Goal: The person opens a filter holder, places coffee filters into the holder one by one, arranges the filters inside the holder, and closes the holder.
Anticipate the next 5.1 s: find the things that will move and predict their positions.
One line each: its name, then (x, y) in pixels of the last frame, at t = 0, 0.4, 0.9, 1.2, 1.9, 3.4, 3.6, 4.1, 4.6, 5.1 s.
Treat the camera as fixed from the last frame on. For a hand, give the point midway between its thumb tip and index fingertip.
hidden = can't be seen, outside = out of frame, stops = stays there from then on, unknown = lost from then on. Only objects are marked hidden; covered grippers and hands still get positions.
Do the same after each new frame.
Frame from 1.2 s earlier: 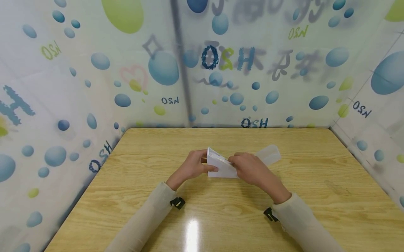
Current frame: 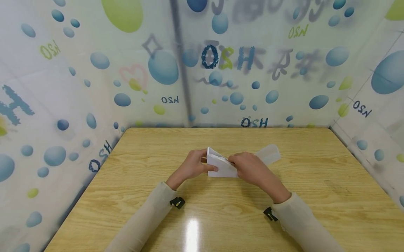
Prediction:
right hand: (228, 166) (230, 167) (230, 165) (232, 162) (248, 148) (266, 153) stops

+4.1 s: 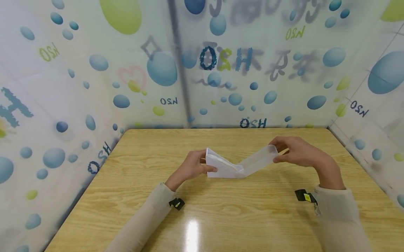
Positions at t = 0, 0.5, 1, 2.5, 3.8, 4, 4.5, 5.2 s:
translucent hinged filter holder lid: (259, 160) (258, 160) (258, 159) (255, 158) (253, 157) stops
right hand: (266, 154) (266, 154) (265, 152) (260, 150) (256, 149) (254, 148) (253, 148) (251, 147)

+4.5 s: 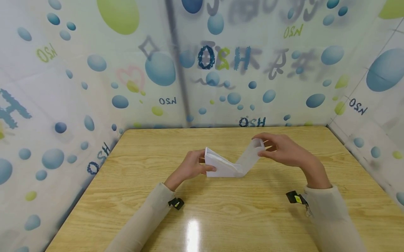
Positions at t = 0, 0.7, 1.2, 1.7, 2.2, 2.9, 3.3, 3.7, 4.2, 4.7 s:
translucent hinged filter holder lid: (250, 156) (249, 156) (247, 156) (247, 156) (245, 155) (244, 155) (242, 155) stops
right hand: (252, 147) (249, 146) (248, 146) (246, 146) (245, 145) (242, 145) (240, 146) stops

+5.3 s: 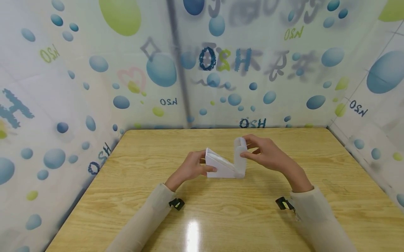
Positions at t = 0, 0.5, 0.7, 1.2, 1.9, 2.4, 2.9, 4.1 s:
translucent hinged filter holder lid: (240, 156) (239, 156) (238, 156) (238, 156) (236, 157) (236, 157) (234, 157) (232, 156)
right hand: (237, 149) (235, 149) (235, 150) (234, 151) (232, 153) (231, 154) (230, 155) (228, 158)

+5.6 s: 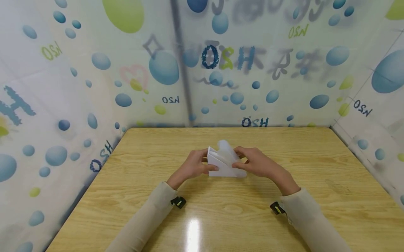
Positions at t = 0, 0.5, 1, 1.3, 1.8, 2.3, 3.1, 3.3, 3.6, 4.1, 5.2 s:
left hand: (215, 163) (215, 163) (216, 163) (215, 162) (216, 162) (216, 162) (216, 163) (215, 163) (216, 163) (212, 165) (198, 160)
right hand: (228, 161) (228, 162) (228, 164) (228, 165) (229, 165) (229, 166) (230, 167) (234, 168) (240, 168) (243, 168) (249, 168)

